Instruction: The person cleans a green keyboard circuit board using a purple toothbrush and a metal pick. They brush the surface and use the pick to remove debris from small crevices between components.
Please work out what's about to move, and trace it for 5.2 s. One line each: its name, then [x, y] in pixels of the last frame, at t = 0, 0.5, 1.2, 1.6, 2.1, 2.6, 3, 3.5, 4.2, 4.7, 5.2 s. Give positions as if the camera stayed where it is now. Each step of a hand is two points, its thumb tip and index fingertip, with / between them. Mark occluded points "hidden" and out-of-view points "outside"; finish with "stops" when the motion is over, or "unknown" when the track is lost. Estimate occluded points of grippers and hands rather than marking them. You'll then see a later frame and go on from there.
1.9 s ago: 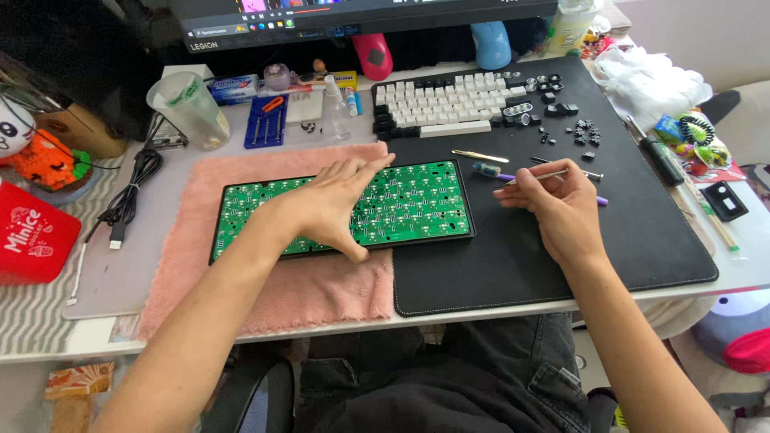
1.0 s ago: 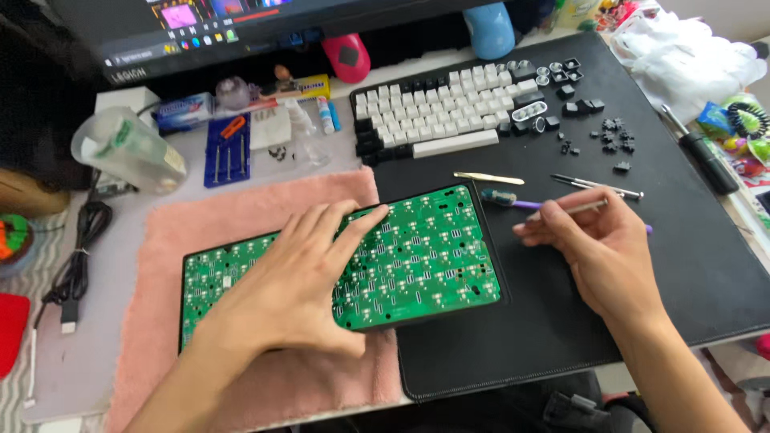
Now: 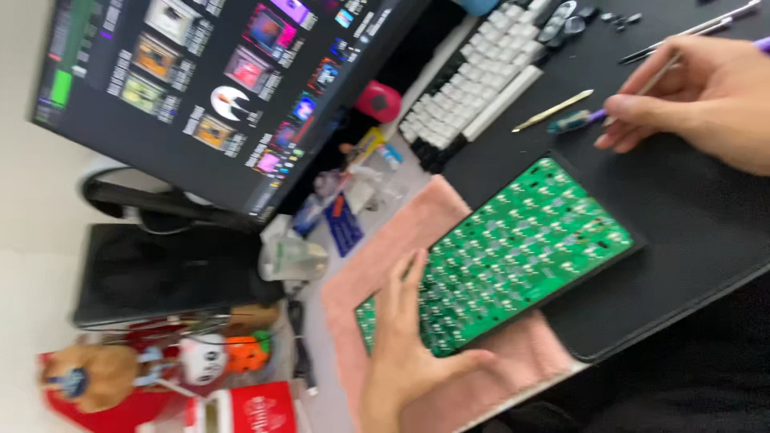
thin metal pick (precision screwdriver): [642, 88] [605, 89] [616, 105] [574, 110] [520, 95] [534, 117] [559, 120] [562, 104] [554, 82] [587, 78] [621, 98]
purple toothbrush: [602, 113] [602, 113] [602, 113] [602, 113] [602, 113] [602, 113] [602, 113] [602, 113] [552, 104] [585, 107] [643, 90]
left hand: [494, 360]/[424, 251] [516, 312]/[432, 208] [573, 289]/[488, 191] [564, 289]/[494, 174] [480, 244]/[430, 182] [498, 263]/[456, 196] [533, 243]/[487, 194] [554, 265]/[493, 195] [554, 264]/[494, 195] [550, 259]/[495, 195] [548, 258]/[494, 195]
right hand: [607, 106]/[628, 102] [577, 112]/[597, 105] [601, 110]/[609, 104] [561, 117]/[571, 92] [511, 111]/[513, 86] [528, 125]/[530, 109] [567, 128]/[557, 119] [551, 114]/[548, 112] [548, 75]/[553, 80] [574, 87]/[565, 85] [609, 106]/[605, 94]

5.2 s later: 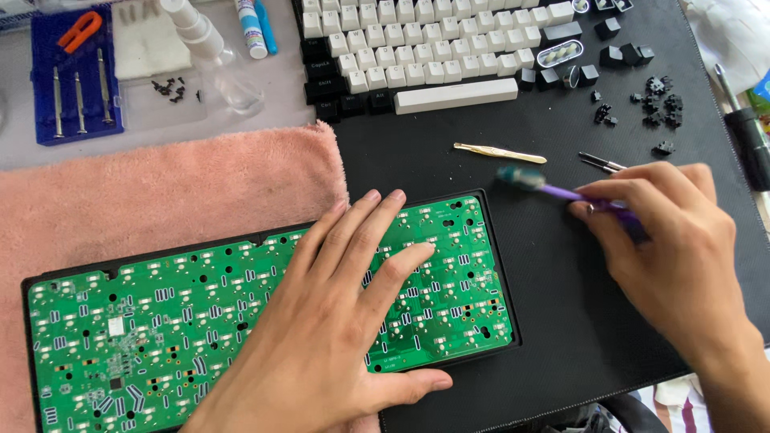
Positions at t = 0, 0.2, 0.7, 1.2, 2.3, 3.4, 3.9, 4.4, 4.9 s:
thin metal pick (precision screwdriver): [598, 208] [590, 235] [582, 234] [572, 220] [614, 207] [576, 232] [583, 168] [542, 200] [556, 214]
purple toothbrush: [596, 202] [566, 225] [563, 217] [555, 204] [580, 184] [546, 201] [577, 176] stops
left hand: [452, 382]/[430, 251] [450, 383]/[427, 250] [449, 382]/[429, 249] [451, 381]/[432, 250] [443, 387]/[402, 262] [443, 384]/[409, 257] [445, 388]/[407, 259] [449, 382]/[415, 254] [447, 384]/[419, 251]
right hand: [581, 206]/[587, 190] [593, 220]/[577, 214] [571, 230]/[555, 233] [564, 225]/[545, 233] [575, 196]/[611, 202] [547, 223]/[520, 242] [575, 165]/[541, 171] [525, 193]/[519, 206] [529, 207]/[553, 218]

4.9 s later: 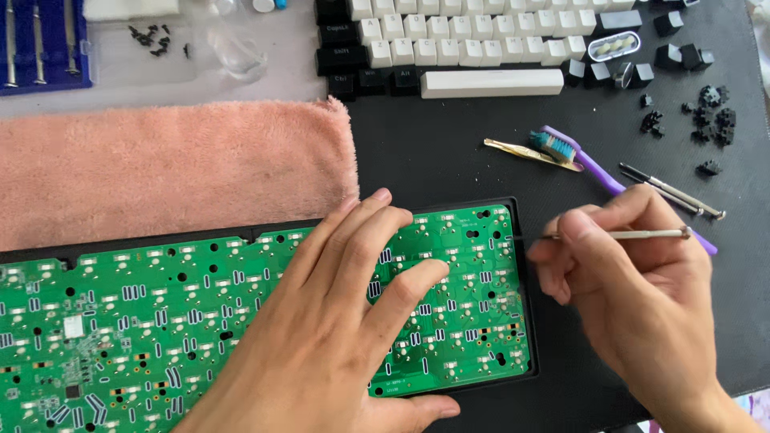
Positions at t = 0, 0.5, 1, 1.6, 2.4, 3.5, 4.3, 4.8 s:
thin metal pick (precision screwdriver): [598, 236] [577, 244] [569, 240] [566, 239] [573, 237] [568, 238] [564, 243] [564, 244]
right hand: [566, 223]/[593, 239] [546, 226]/[557, 249] [540, 223]/[561, 247] [534, 218]/[556, 245] [542, 215]/[557, 242] [542, 216]/[551, 247] [536, 220]/[546, 249] [533, 217]/[549, 249]

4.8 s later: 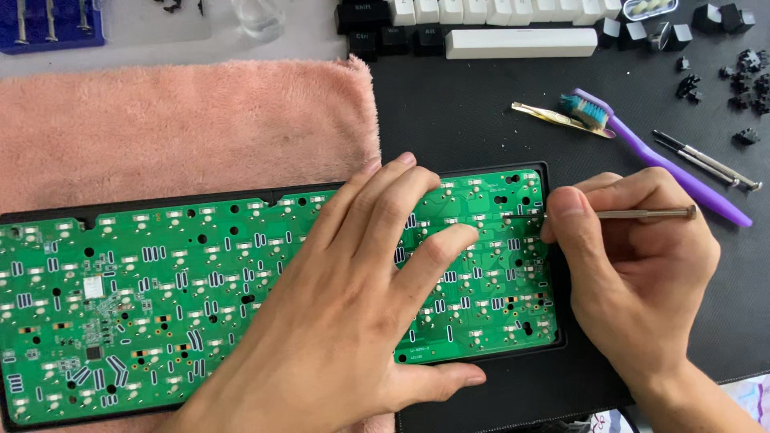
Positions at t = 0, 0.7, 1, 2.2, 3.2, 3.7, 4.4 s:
thin metal pick (precision screwdriver): [599, 214] [596, 214] [599, 210] [604, 207] [543, 56] [641, 226] [655, 237]
left hand: [480, 382]/[468, 233] [482, 380]/[468, 229] [483, 381]/[470, 232] [480, 380]/[470, 230] [476, 397]/[467, 239] [479, 383]/[471, 240] [485, 373]/[483, 233]
right hand: [565, 186]/[582, 220] [551, 189]/[566, 221] [562, 186]/[574, 219] [571, 181]/[586, 225] [439, 67]/[496, 113] [589, 195]/[614, 262] [628, 225]/[619, 219]

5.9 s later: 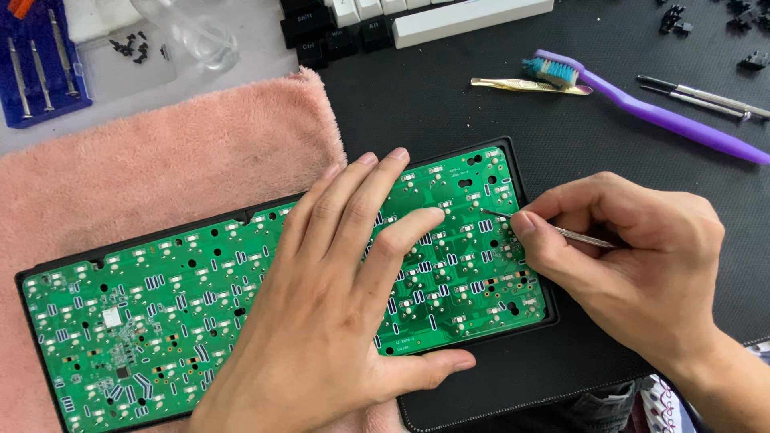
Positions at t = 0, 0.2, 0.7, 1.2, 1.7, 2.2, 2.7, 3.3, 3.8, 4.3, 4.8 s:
thin metal pick (precision screwdriver): [561, 232] [560, 231] [562, 230] [558, 230] [588, 230] [565, 204] [553, 203] [567, 200] [563, 207] [551, 215] [560, 212]
left hand: [473, 362]/[440, 216] [471, 361]/[434, 205] [473, 366]/[428, 177] [466, 366]/[434, 178] [466, 367]/[421, 173] [486, 380]/[445, 161] [481, 365]/[442, 161] [477, 371]/[441, 162] stops
right hand: [521, 211]/[533, 223] [520, 210]/[532, 222] [519, 207]/[532, 222] [515, 211]/[529, 223] [523, 208]/[535, 221] [505, 202]/[559, 227] [493, 208]/[569, 225] [506, 190]/[593, 217] [494, 210]/[579, 232] [478, 222]/[557, 245] [495, 209]/[598, 233]

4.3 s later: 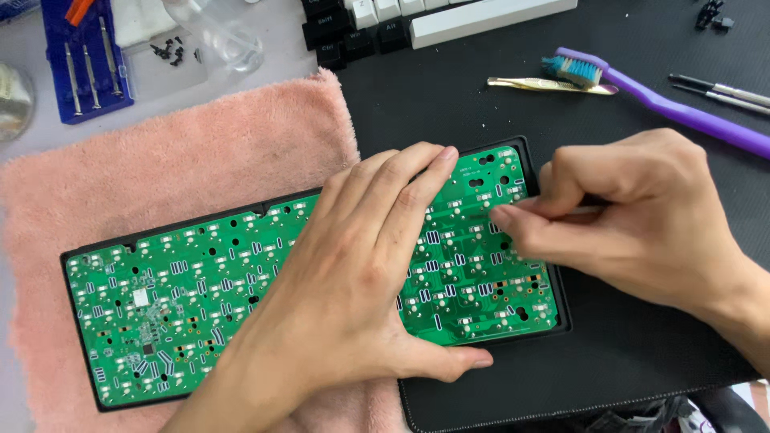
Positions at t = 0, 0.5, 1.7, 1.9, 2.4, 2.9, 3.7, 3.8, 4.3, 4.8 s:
thin metal pick (precision screwdriver): [568, 213] [577, 210] [577, 211] [578, 211] [581, 214] [583, 218] [569, 278] [569, 278] [572, 272] [580, 284]
right hand: [492, 218]/[573, 244] [510, 206]/[617, 232] [506, 203]/[610, 237] [507, 204]/[611, 237] [505, 204]/[612, 239] [510, 203]/[604, 243] [518, 237]/[598, 308] [518, 235]/[590, 306] [521, 231]/[576, 292] [526, 238]/[607, 316]

